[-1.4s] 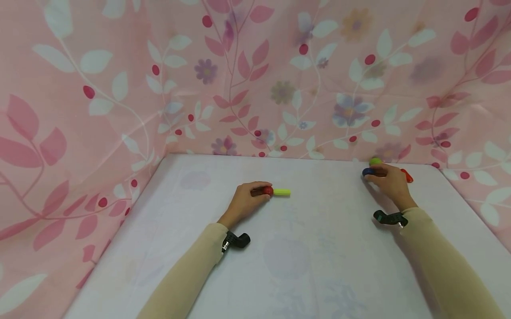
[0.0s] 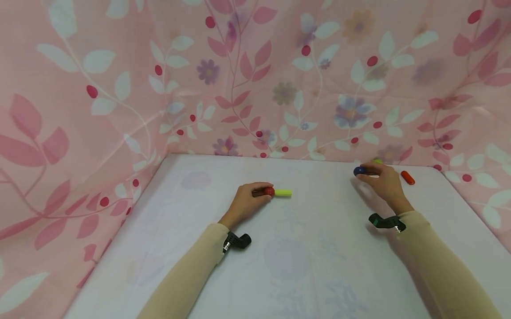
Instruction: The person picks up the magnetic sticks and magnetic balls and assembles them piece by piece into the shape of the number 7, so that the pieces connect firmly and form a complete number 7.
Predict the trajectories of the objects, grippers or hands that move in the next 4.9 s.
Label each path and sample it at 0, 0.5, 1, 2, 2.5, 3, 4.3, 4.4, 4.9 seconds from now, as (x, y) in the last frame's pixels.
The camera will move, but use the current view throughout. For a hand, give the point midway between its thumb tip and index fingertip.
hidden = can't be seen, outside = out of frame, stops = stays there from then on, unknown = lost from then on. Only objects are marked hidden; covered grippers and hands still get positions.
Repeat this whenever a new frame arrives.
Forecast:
blue magnetic ball: (359, 171) (355, 171) (351, 172) (343, 173) (337, 174) (334, 174) (323, 178) (321, 178) (315, 180)
right hand: (358, 171) (355, 171) (351, 171) (342, 173) (337, 174) (334, 172) (321, 178) (320, 179) (314, 180)

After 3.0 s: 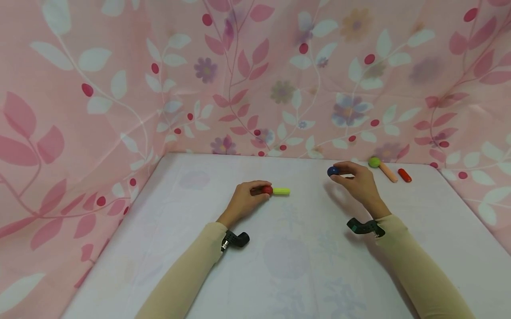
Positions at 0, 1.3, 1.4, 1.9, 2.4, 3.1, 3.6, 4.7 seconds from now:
blue magnetic ball: (332, 172) (320, 177) (319, 177) (313, 179) (307, 183) (303, 187) (302, 188) (299, 190)
right hand: (332, 171) (319, 177) (318, 177) (312, 179) (306, 183) (301, 188) (300, 189) (297, 192)

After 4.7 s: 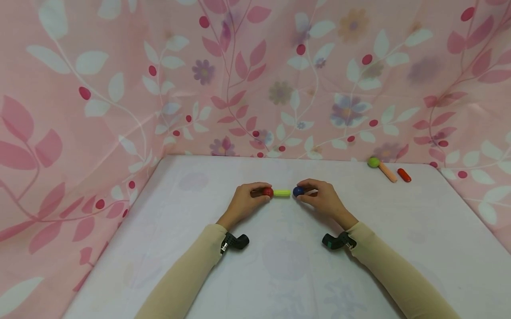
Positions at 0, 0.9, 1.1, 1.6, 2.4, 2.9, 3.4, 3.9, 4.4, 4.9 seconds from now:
right hand: (296, 193) (295, 193) (294, 193) (294, 194) (295, 194) (295, 194) (296, 194) (297, 193) (301, 192) (307, 191)

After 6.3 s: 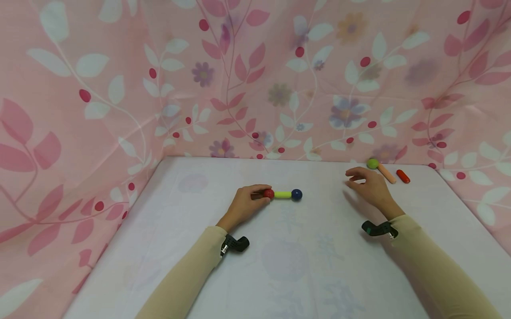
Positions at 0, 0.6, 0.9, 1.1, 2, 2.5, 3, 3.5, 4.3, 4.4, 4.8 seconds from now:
right hand: (346, 179) (363, 173) (370, 170) (374, 169) (382, 168) (386, 174) (382, 172) (382, 175) (382, 179) stops

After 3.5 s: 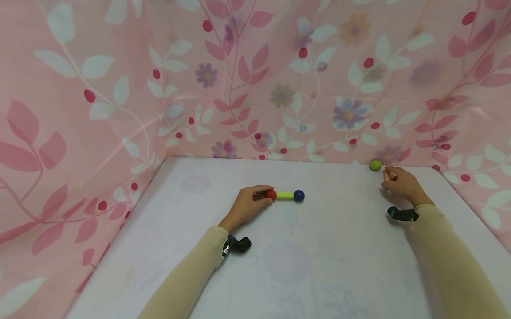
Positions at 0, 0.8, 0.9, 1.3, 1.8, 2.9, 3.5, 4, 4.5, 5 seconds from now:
long peach magnetic stick: (386, 180) (385, 181) (385, 181) (383, 181) (382, 182) (372, 180) (363, 179) (358, 180) (354, 182) (350, 183)
right hand: (385, 177) (385, 180) (385, 180) (384, 181) (382, 181) (371, 179) (363, 178) (358, 179) (355, 180) (350, 181)

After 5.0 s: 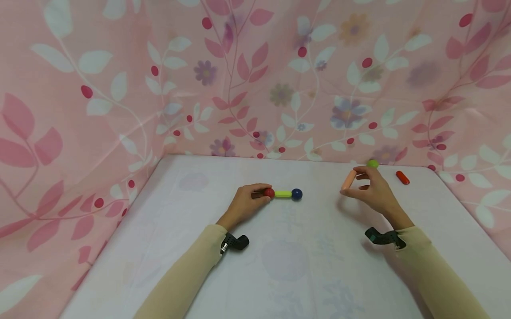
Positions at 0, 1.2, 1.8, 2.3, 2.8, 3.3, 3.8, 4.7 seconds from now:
long peach magnetic stick: (348, 182) (332, 191) (324, 195) (318, 198) (310, 202) (303, 207) (297, 212) (295, 212)
right hand: (347, 180) (331, 190) (322, 195) (317, 198) (309, 202) (301, 207) (294, 212) (292, 212)

